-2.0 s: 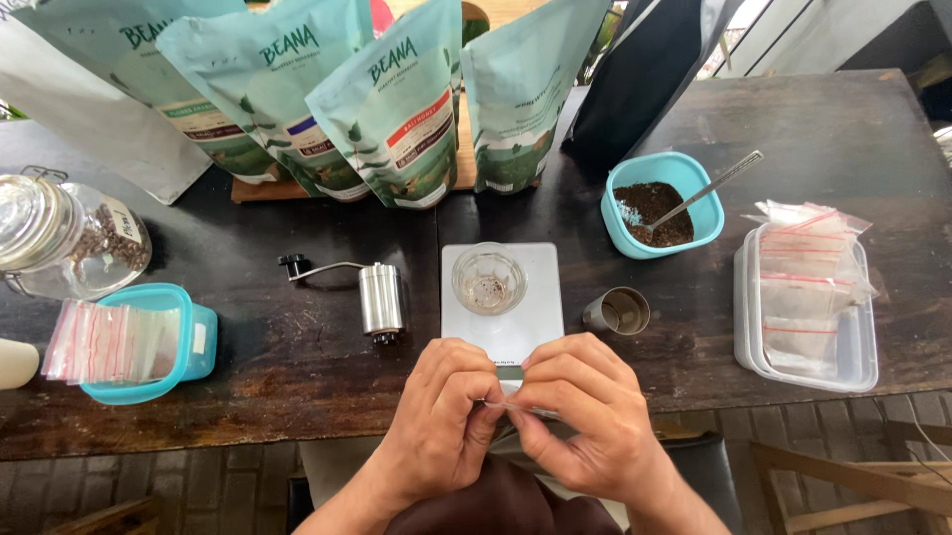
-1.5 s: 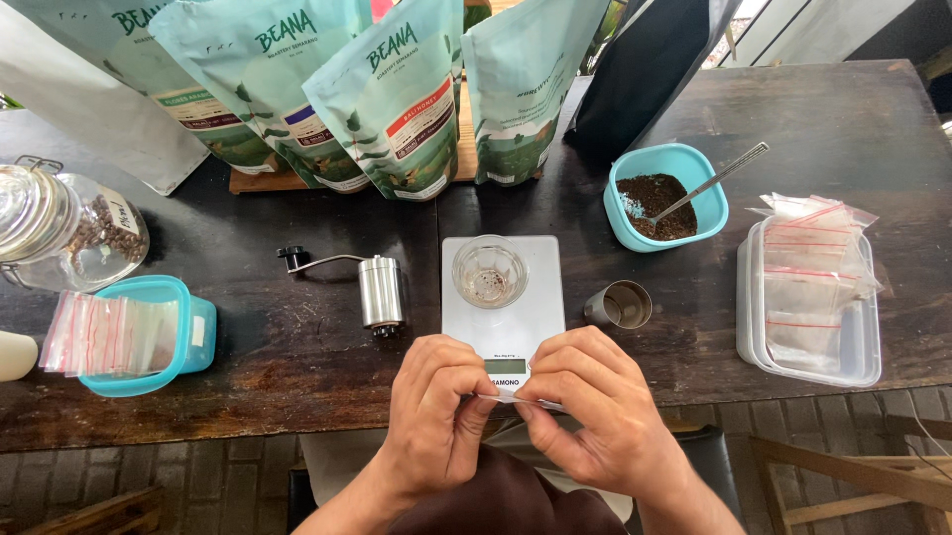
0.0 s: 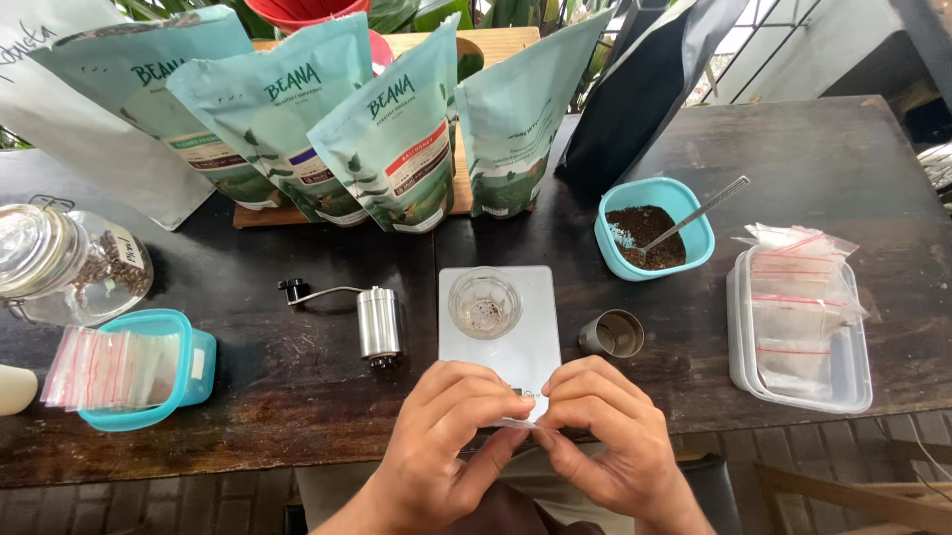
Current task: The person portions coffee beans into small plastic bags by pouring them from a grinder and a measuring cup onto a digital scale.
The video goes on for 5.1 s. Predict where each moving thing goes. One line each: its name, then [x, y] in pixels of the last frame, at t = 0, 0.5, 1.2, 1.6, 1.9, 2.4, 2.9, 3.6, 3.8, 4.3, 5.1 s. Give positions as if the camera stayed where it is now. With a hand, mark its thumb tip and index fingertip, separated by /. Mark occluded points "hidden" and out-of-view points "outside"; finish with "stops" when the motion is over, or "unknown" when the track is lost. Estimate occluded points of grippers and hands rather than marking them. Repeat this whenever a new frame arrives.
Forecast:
small zip bag with coffee grounds: [519, 421] [518, 433] [523, 429] [575, 401] [552, 412] [556, 414] [556, 406] [543, 414] [539, 418] stops
left hand: [524, 426]/[526, 404] [524, 431]/[518, 412] [494, 427]/[469, 396] [426, 397]/[409, 377] [529, 433]/[512, 375] [535, 411]/[529, 411] [535, 406]/[533, 414] [520, 415]/[523, 417] [512, 417]/[515, 417] [504, 419]/[510, 418] [495, 420]/[500, 419]
right hand: [536, 428]/[545, 427] [539, 440]/[539, 435] [564, 435]/[566, 427] [630, 413]/[626, 407] [601, 422]/[598, 418] [554, 415]/[556, 416] [552, 413]/[548, 412] [554, 418]/[553, 414] [555, 422]/[554, 419] [567, 426]/[564, 423] [577, 425]/[572, 420]

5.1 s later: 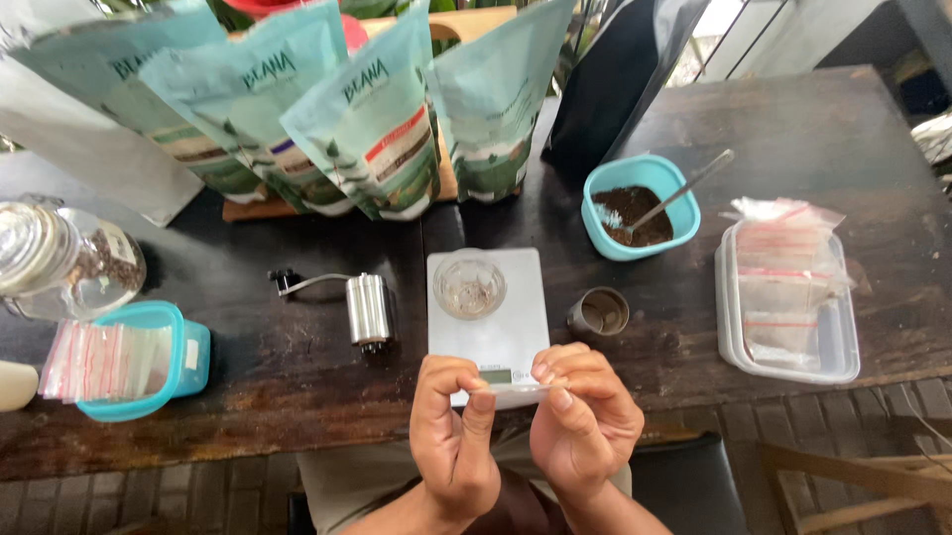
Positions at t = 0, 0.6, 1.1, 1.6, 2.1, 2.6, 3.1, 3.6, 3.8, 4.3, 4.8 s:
small zip bag with coffee grounds: [515, 392] [523, 394] [565, 406] [660, 421] [698, 336] [677, 317] [669, 303] stops
left hand: [477, 392]/[483, 393] [482, 397]/[482, 396] [524, 407]/[517, 405] [641, 432]/[636, 398] [691, 470]/[695, 440] [706, 460]/[691, 356] [709, 445]/[683, 344] [695, 440]/[703, 353] [723, 511]/[752, 457] [518, 511]/[566, 435] [623, 526]/[656, 465]
right hand: [558, 395]/[553, 391] [568, 397]/[566, 394] [612, 409]/[608, 409] [681, 419]/[690, 412] [715, 340]/[722, 336] [692, 312]/[693, 293] [694, 317]/[681, 304] [700, 315]/[692, 303] [698, 354]/[702, 330] [475, 363]/[524, 344] [669, 359]/[647, 328]

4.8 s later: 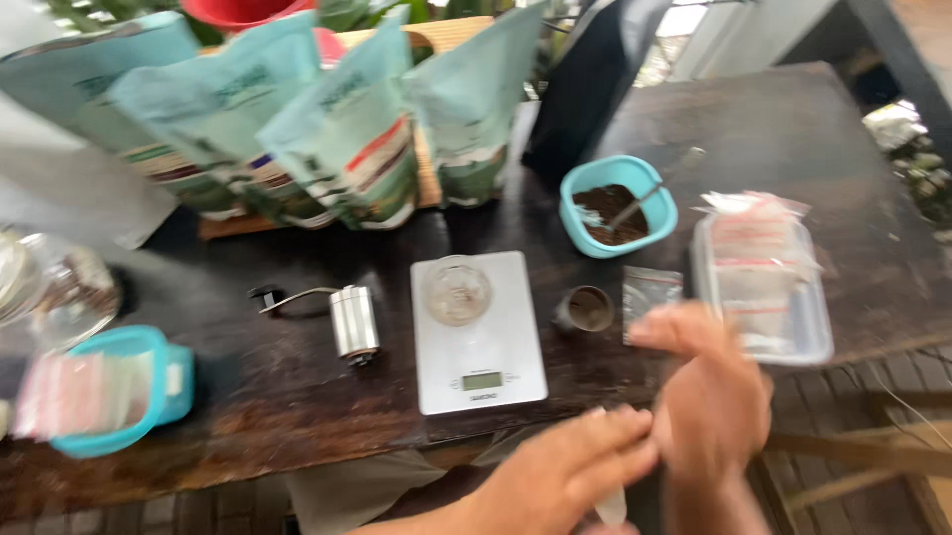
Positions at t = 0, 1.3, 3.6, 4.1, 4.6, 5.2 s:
small zip bag with coffee grounds: [652, 297] [783, 300] hidden hidden hidden hidden
left hand: [620, 519]/[648, 457] [753, 320]/[766, 262] [429, 487]/[432, 418] [313, 356]/[306, 349] [289, 348]/[294, 363] [379, 312]/[311, 270]
right hand: [655, 352]/[632, 324] [788, 293]/[780, 278] [406, 509]/[370, 479] [395, 512]/[387, 473] [430, 430]/[423, 415] [556, 335]/[650, 282]

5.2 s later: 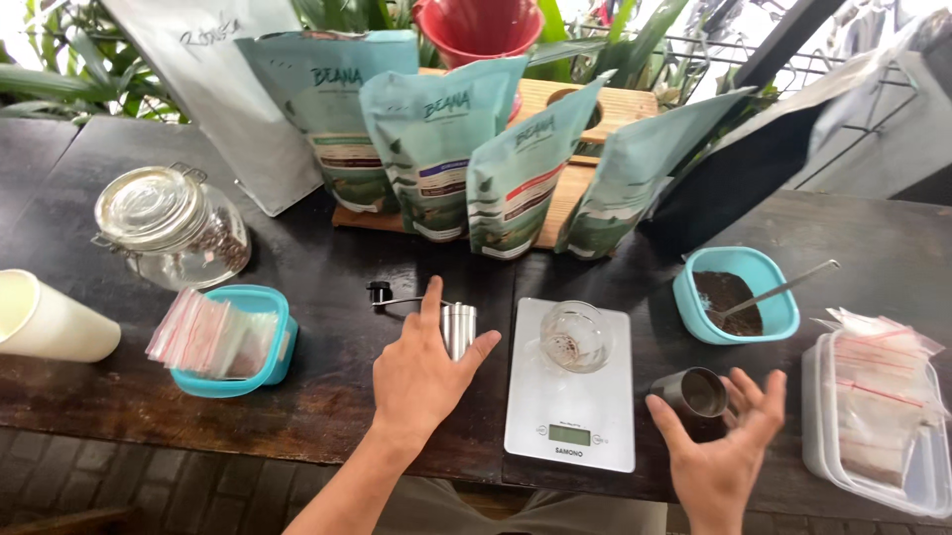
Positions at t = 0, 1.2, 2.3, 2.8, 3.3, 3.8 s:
steel hand coffee grinder: [458, 327] [449, 311] [425, 338] [439, 338] [449, 341] [434, 321]
small steel grinder cup: [692, 397] [557, 435] [444, 367] [456, 375] [463, 379] [439, 348]
left hand: [494, 333]/[432, 277] [464, 323]/[439, 278] [439, 363]/[419, 312] [447, 366]/[425, 309] [460, 366]/[437, 306] [453, 338]/[422, 288]
right hand: [658, 403]/[777, 374] [521, 441]/[558, 395] [422, 372]/[457, 330] [427, 375]/[470, 332] [439, 373]/[482, 333] [500, 366]/[538, 308]

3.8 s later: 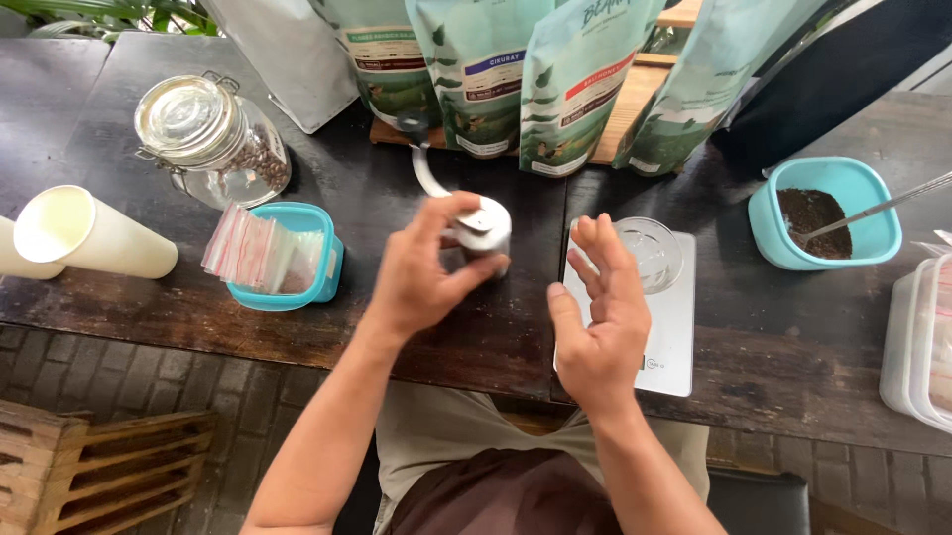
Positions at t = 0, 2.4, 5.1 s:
steel hand coffee grinder: [483, 235] [502, 229] [502, 229]
left hand: [502, 254]/[470, 200] [281, 427]/[241, 389] [215, 454]/[212, 446]
right hand: [553, 284]/[600, 220] [281, 521]/[275, 416] [201, 463]/[161, 450]

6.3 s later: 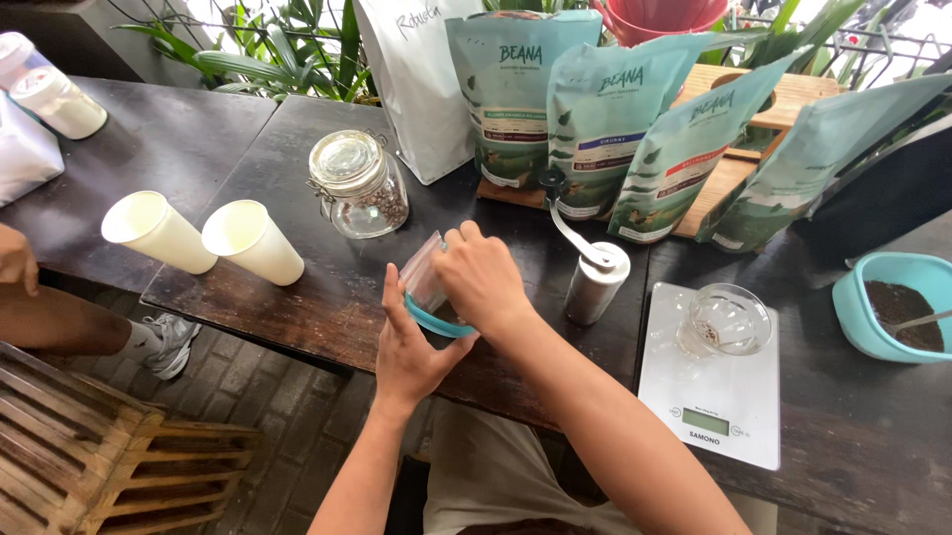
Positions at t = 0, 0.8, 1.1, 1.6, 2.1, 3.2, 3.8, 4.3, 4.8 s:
small empty clear zip bag: [436, 260] [460, 288] [527, 382] [624, 388] [632, 381] [648, 393] [645, 384] [627, 393] [633, 392]
teal tub of empty zip bags: [439, 305] [444, 284] stops
left hand: [478, 333]/[383, 266] [474, 326]/[387, 266] [482, 380]/[480, 345] [614, 376]/[614, 376] [621, 382]/[629, 367] [647, 406]/[617, 398] [645, 387]/[660, 384] [645, 399]/[632, 382] [653, 414]/[652, 359]
right hand: [455, 268]/[451, 266] [470, 275]/[465, 285] [536, 359]/[535, 356] [639, 375]/[644, 372] [660, 386]/[664, 379] [675, 397]/[672, 396] [684, 396]/[667, 390] [659, 398]/[653, 397] [670, 418]/[658, 406]

